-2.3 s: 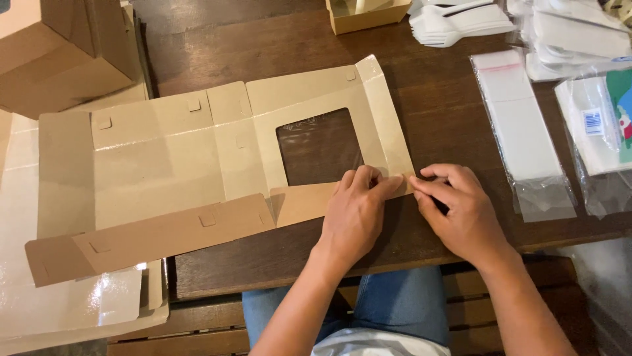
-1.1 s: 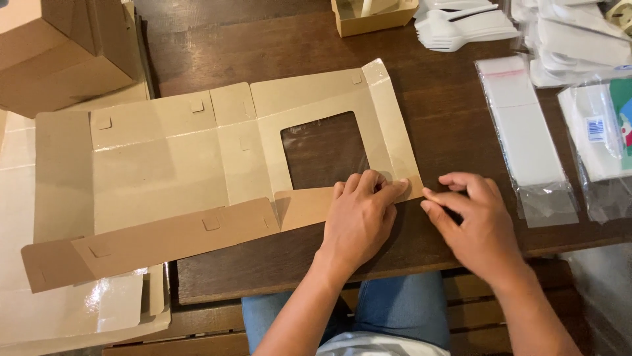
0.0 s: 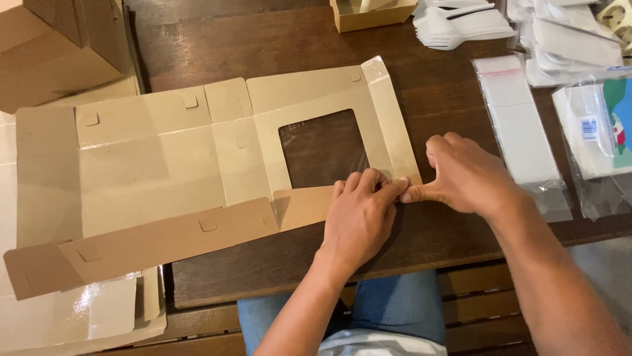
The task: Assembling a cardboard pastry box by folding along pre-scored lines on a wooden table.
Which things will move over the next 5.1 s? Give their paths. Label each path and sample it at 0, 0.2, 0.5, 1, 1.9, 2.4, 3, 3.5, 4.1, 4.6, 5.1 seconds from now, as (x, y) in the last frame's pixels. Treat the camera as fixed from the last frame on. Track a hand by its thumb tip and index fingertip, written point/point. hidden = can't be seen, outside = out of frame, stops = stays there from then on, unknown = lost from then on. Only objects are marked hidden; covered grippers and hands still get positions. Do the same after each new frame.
left hand: (389, 197)/(406, 182) (385, 197)/(406, 182) (385, 198)/(405, 184) (388, 198)/(406, 181) (423, 228)/(425, 194) (413, 235)/(411, 200) (396, 210)/(409, 183) (394, 211)/(407, 189) (394, 211)/(405, 188) (395, 211)/(405, 189) (395, 210)/(406, 182)
right hand: (401, 200)/(439, 172) (408, 197)/(442, 174) (424, 192)/(442, 172) (405, 200)/(443, 171) (422, 185)/(447, 171) (422, 186)/(445, 170) (417, 196)/(446, 171) (401, 197)/(440, 171) (422, 196)/(444, 171) (403, 199)/(441, 171) (416, 195)/(443, 171)

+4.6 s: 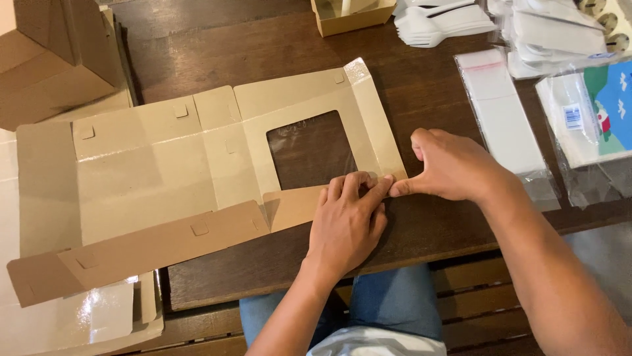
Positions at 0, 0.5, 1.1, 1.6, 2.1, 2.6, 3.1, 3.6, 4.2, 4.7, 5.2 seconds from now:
left hand: (379, 208)/(388, 185) (379, 207)/(388, 178) (379, 207)/(389, 178) (379, 206)/(390, 178) (379, 206)/(390, 178) (379, 207)/(390, 178) (379, 207)/(390, 177) (379, 208)/(389, 177) (379, 207)/(389, 177) (398, 220)/(400, 183) (388, 222)/(386, 187)
right hand: (387, 196)/(423, 166) (400, 191)/(426, 167) (399, 194)/(427, 165) (394, 195)/(427, 164) (408, 192)/(430, 166) (391, 196)/(425, 164) (407, 193)/(428, 166) (392, 193)/(428, 165) (407, 191)/(429, 166) (412, 191)/(427, 166) (400, 195)/(428, 165)

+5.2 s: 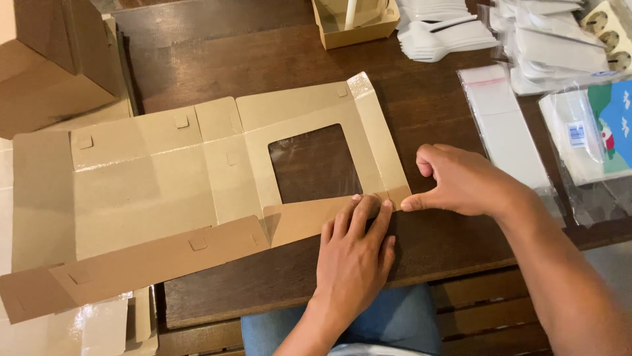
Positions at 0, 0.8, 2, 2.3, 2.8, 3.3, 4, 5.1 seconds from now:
flat cardboard pastry box blank with window: (211, 189) (211, 189) (211, 194) (210, 196) (211, 190) (210, 191) (210, 195) (321, 214)
left hand: (391, 238)/(389, 202) (384, 257)/(383, 221) (367, 261)/(355, 222) (344, 275)/(339, 240) (56, 309)/outside (33, 293)/(18, 293) (22, 277)/(12, 274) outside
right hand: (403, 209)/(432, 180) (412, 206)/(432, 181) (403, 209)/(428, 185) (413, 205)/(427, 185) (413, 207)/(414, 193) (412, 204)/(414, 192) (414, 215)/(416, 194) (442, 167)/(455, 140)

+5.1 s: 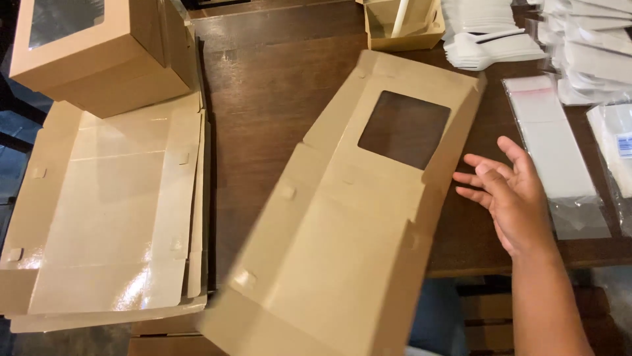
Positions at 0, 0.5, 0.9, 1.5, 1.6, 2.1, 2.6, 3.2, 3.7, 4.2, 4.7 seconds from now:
flat cardboard pastry box blank with window: (357, 206) (367, 207) (378, 207) (372, 229) (374, 226) (319, 212) (291, 185) (297, 181) stops
left hand: (173, 347)/(185, 322) (297, 184)/(280, 171) (307, 195)/(295, 184) (313, 147)/(304, 148) (291, 148)/(292, 146) (194, 265)/(210, 281) (177, 278)/(203, 268) (434, 249)/(428, 199) (447, 231)/(427, 196) (422, 193)/(407, 194) (421, 191)/(421, 184)
right hand: (483, 164)/(497, 141) (439, 326)/(419, 324) unknown

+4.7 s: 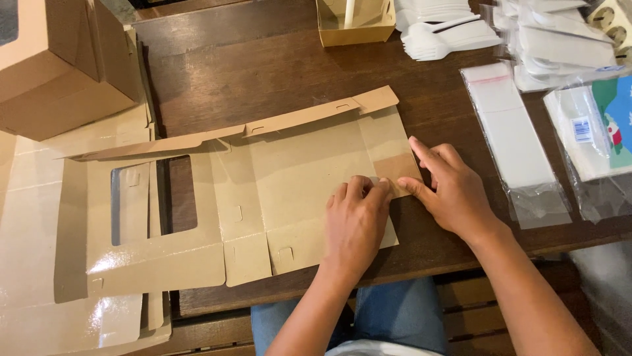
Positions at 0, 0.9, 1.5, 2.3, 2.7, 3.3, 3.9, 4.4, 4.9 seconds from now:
left hand: (386, 195)/(386, 188) (385, 194)/(391, 174) (370, 194)/(390, 172) (386, 188)/(391, 175) (381, 194)/(390, 175) (376, 206)/(390, 173) (374, 197)/(391, 173) (376, 197)/(391, 173) (391, 195)/(392, 173)
right hand: (402, 180)/(414, 139) (394, 215)/(392, 198) (405, 216)/(396, 197) (409, 212)/(401, 196) (392, 215)/(385, 206) (385, 226)/(381, 213) (396, 225)/(391, 197) (394, 216)/(392, 204) (406, 211)/(401, 202)

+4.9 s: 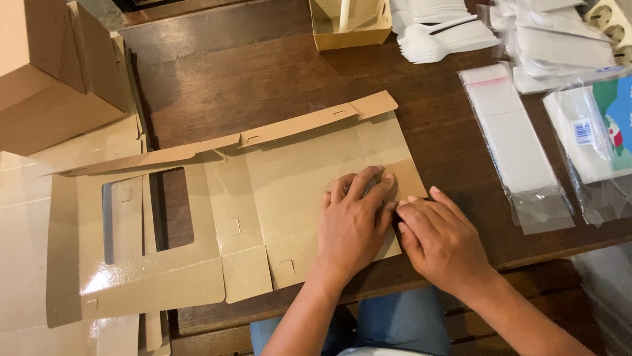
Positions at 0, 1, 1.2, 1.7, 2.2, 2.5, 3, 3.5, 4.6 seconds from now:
left hand: (392, 204)/(392, 182) (413, 201)/(391, 188) (410, 204)/(384, 183) (386, 205)/(379, 187) (383, 193)/(382, 191) (376, 189)/(383, 191) stops
right hand: (408, 221)/(402, 211) (433, 211)/(422, 200) (431, 212)/(422, 201) (430, 211)/(423, 202) (402, 198)/(426, 181) (381, 205)/(420, 179) (397, 205)/(429, 181) (417, 199)/(446, 171) (405, 196)/(423, 142)

